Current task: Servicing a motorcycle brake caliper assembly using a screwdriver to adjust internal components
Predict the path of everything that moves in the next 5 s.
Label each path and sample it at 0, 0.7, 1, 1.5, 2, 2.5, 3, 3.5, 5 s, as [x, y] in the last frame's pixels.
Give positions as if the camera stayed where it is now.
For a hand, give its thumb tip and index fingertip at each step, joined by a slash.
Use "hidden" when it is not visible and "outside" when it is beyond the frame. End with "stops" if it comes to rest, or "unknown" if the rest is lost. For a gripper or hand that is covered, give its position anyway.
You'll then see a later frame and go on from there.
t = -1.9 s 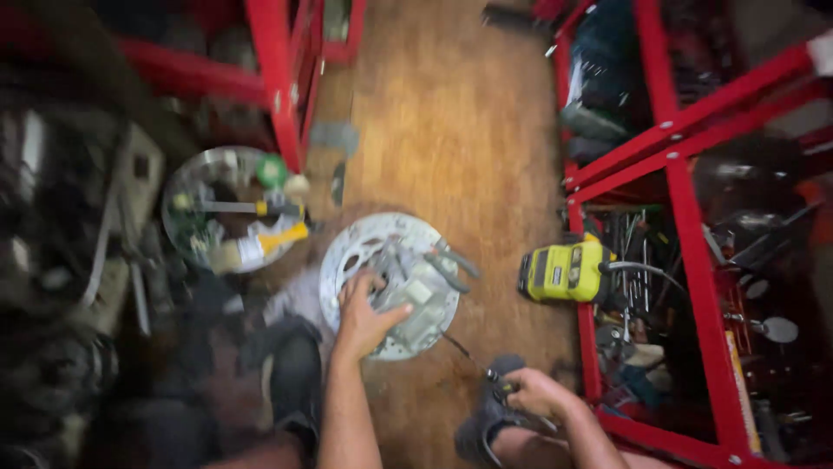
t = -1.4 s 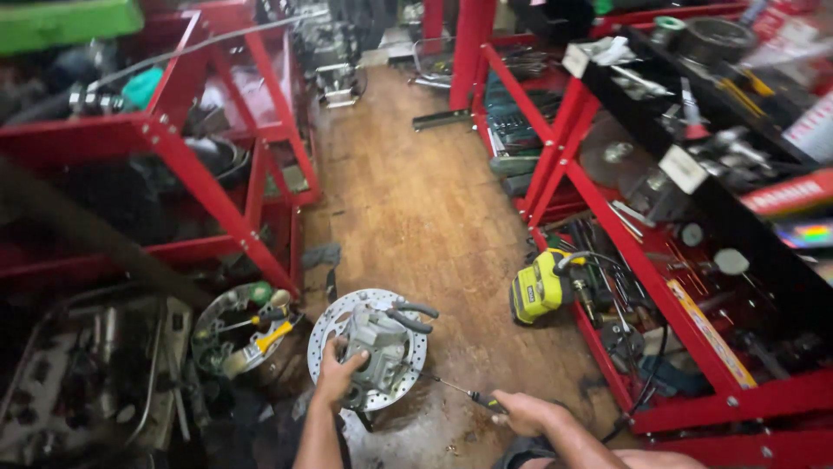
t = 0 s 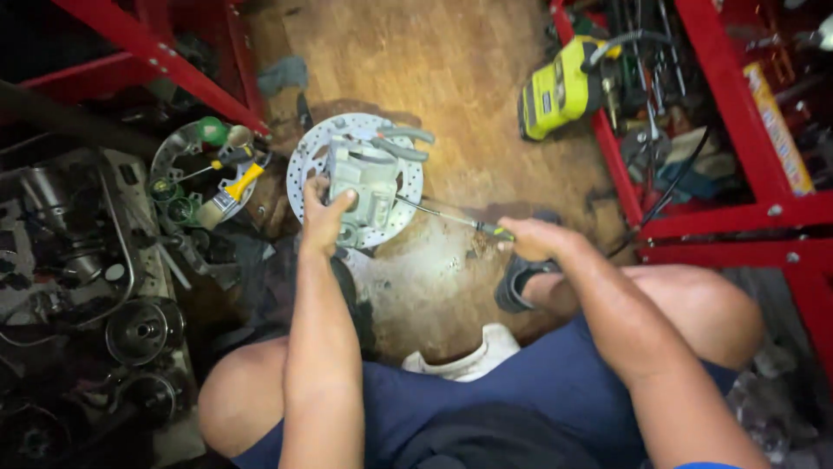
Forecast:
silver cast metal housing: [361, 186] [359, 191] [359, 191] [359, 189] [358, 190] [359, 190] [363, 192] [365, 187] [326, 180]
right hand: [512, 244]/[502, 236] [502, 247]/[501, 235] [503, 248]/[500, 234] [503, 248]/[497, 233] [501, 247]/[494, 229] [502, 247]/[495, 230] [503, 249]/[500, 234] [500, 250]/[500, 233] [482, 244]/[487, 238]

